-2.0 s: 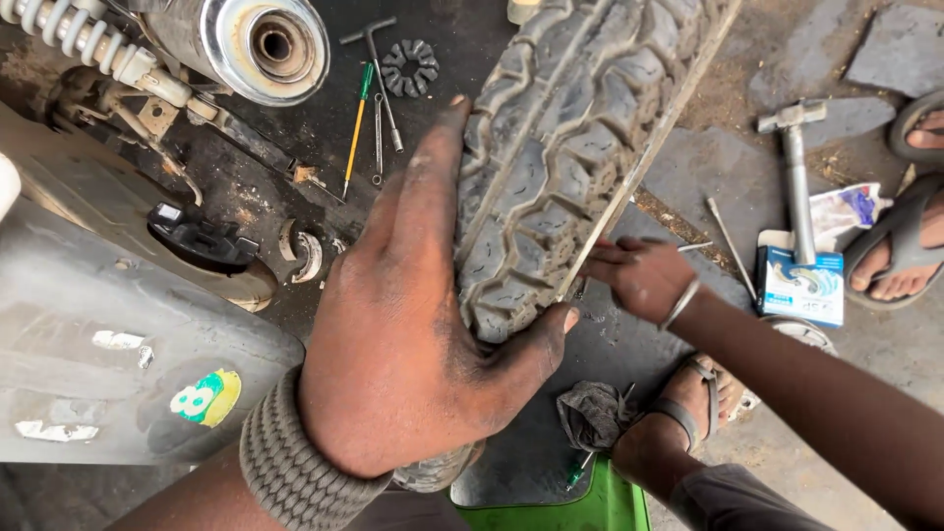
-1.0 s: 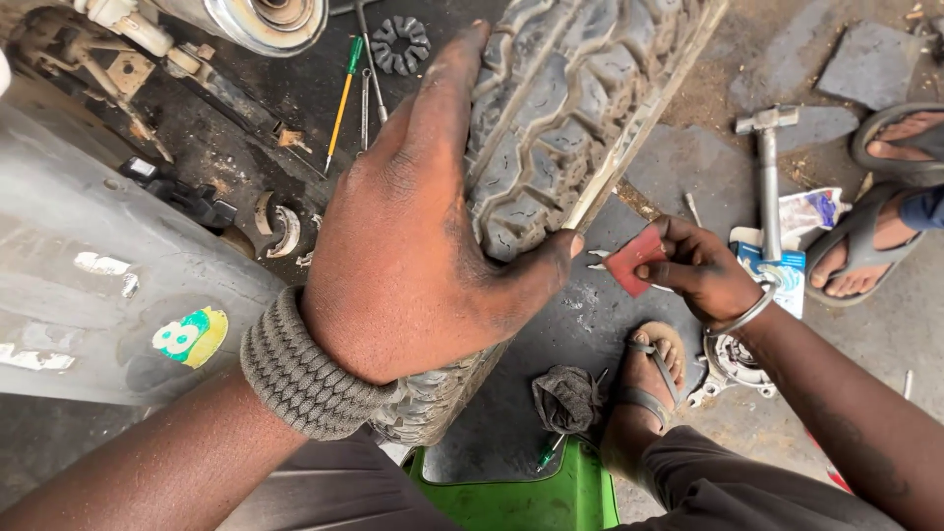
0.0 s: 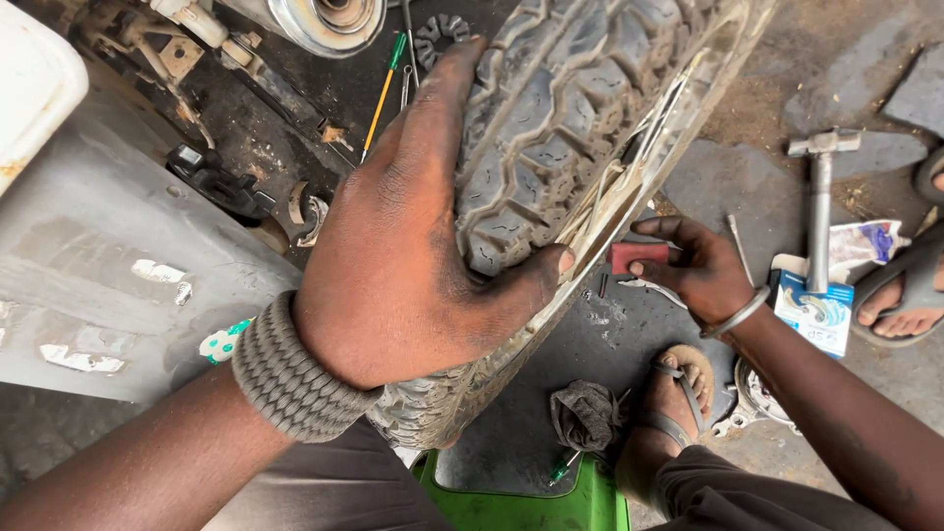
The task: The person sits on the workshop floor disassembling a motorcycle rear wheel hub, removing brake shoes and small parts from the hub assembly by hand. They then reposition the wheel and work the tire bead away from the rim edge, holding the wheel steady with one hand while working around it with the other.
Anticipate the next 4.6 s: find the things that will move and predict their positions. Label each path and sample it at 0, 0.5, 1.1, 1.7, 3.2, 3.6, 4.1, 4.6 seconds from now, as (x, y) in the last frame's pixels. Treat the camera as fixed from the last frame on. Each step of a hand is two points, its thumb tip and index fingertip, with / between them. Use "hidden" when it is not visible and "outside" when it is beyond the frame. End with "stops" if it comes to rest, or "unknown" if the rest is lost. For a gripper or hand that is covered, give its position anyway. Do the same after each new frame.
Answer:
spoked motorcycle wheel with tire: (561, 177) (555, 187) (554, 181) (564, 177) (606, 137) (614, 154) (599, 169) (606, 166)
small red piece of sandpaper: (637, 258) hidden hidden (584, 276) hidden hidden hidden hidden
left hand: (551, 257)/(455, 34) (550, 282)/(446, 81) (552, 270)/(450, 71) (562, 289)/(469, 75) (586, 297)/(477, 76) (602, 298)/(493, 77) (603, 302)/(497, 77) (610, 288)/(512, 72)
right hand: (641, 269)/(638, 239) (610, 268)/(604, 252) (588, 285)/(577, 273) (603, 281)/(584, 265) (624, 273)/(617, 259) (608, 273)/(609, 269) (621, 264)/(620, 263) (599, 283)/(591, 273)

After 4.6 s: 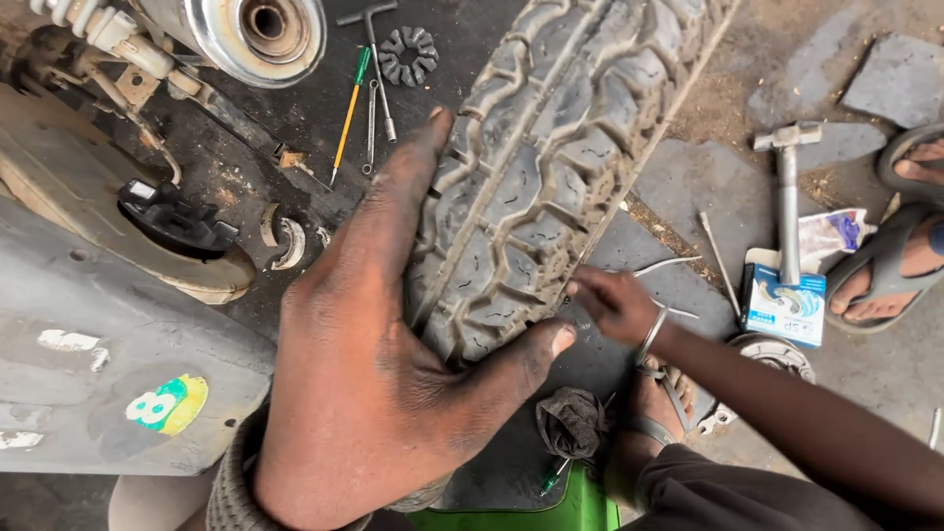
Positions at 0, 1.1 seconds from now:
spoked motorcycle wheel with tire: (538, 207) (539, 275)
left hand: (555, 331)/(431, 115) (530, 475)/(379, 251)
right hand: (581, 291)/(571, 281) (557, 328)/(554, 309)

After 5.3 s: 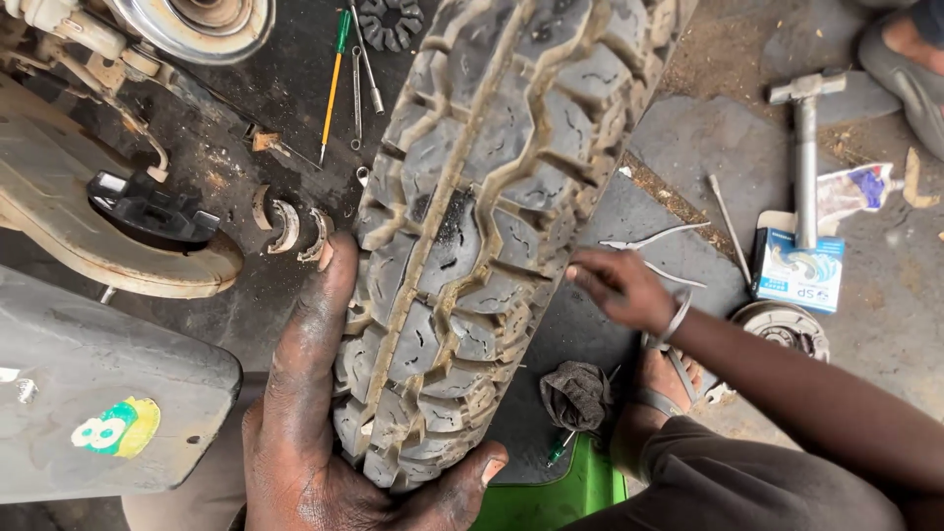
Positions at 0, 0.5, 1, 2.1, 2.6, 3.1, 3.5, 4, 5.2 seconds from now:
spoked motorcycle wheel with tire: hidden (489, 246) (474, 286) (467, 325) (440, 325) (441, 325) (441, 328) (455, 312) (454, 322)
right hand: (572, 275)/(570, 275) (581, 274)/(581, 288) (544, 313)/(533, 303) (553, 306)/(531, 303) (569, 285)/(551, 279) (552, 304)/(535, 305) (555, 303)/(547, 299) (577, 276)/(564, 267) (560, 305)/(551, 296)

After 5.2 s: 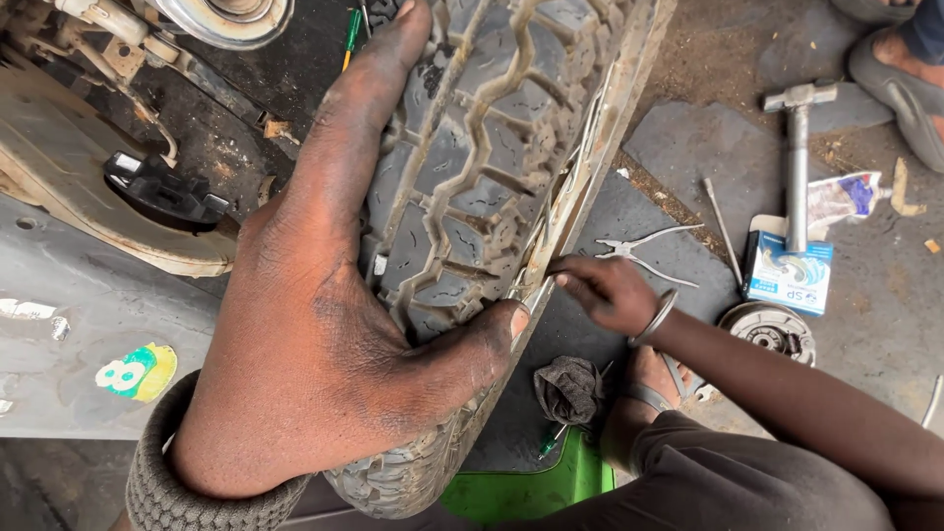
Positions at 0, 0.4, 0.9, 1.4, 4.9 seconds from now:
spoked motorcycle wheel with tire: (472, 221) (467, 226) (493, 227) (489, 239) (441, 233)
left hand: (505, 316)/(395, 27) (501, 323)/(392, 49) (495, 346)/(393, 38) (484, 344)/(373, 59) (452, 480)/(298, 196)
right hand: (559, 282)/(551, 274) (552, 277)/(543, 277) (543, 285)/(533, 284) (578, 281)/(565, 269) (553, 276)/(545, 276)

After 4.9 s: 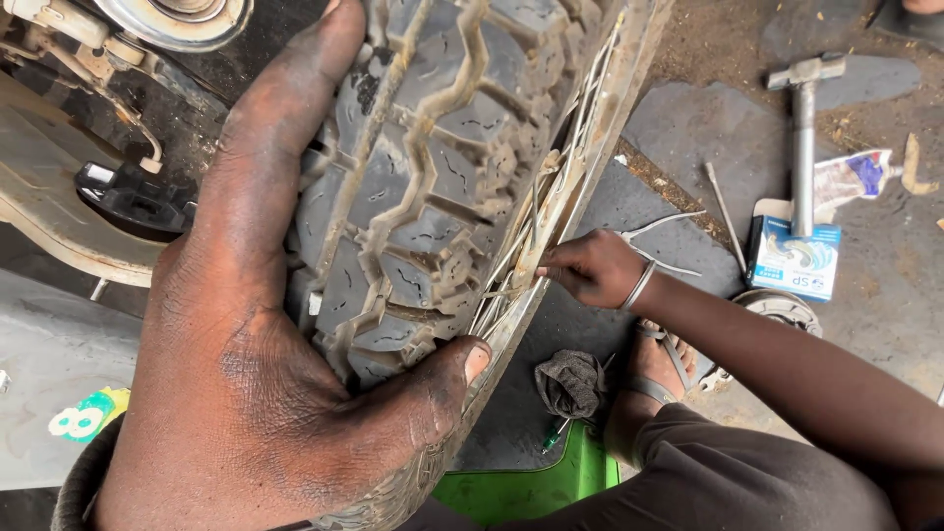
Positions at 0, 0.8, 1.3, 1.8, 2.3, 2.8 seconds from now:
spoked motorcycle wheel with tire: (435, 229) (540, 216) (558, 233) (530, 191) (551, 225) (580, 261)
left hand: (454, 497)/(275, 192) (536, 323)/(385, 83) (547, 189)/(513, 20) (590, 233)/outside (603, 287)/(509, 17) (620, 291)/(579, 29)
right hand: (553, 267)/(545, 268) (554, 274)/(543, 270) (589, 224)/(575, 222) (577, 267)/(569, 260) (567, 297)/(575, 280) (584, 304)/(592, 288)

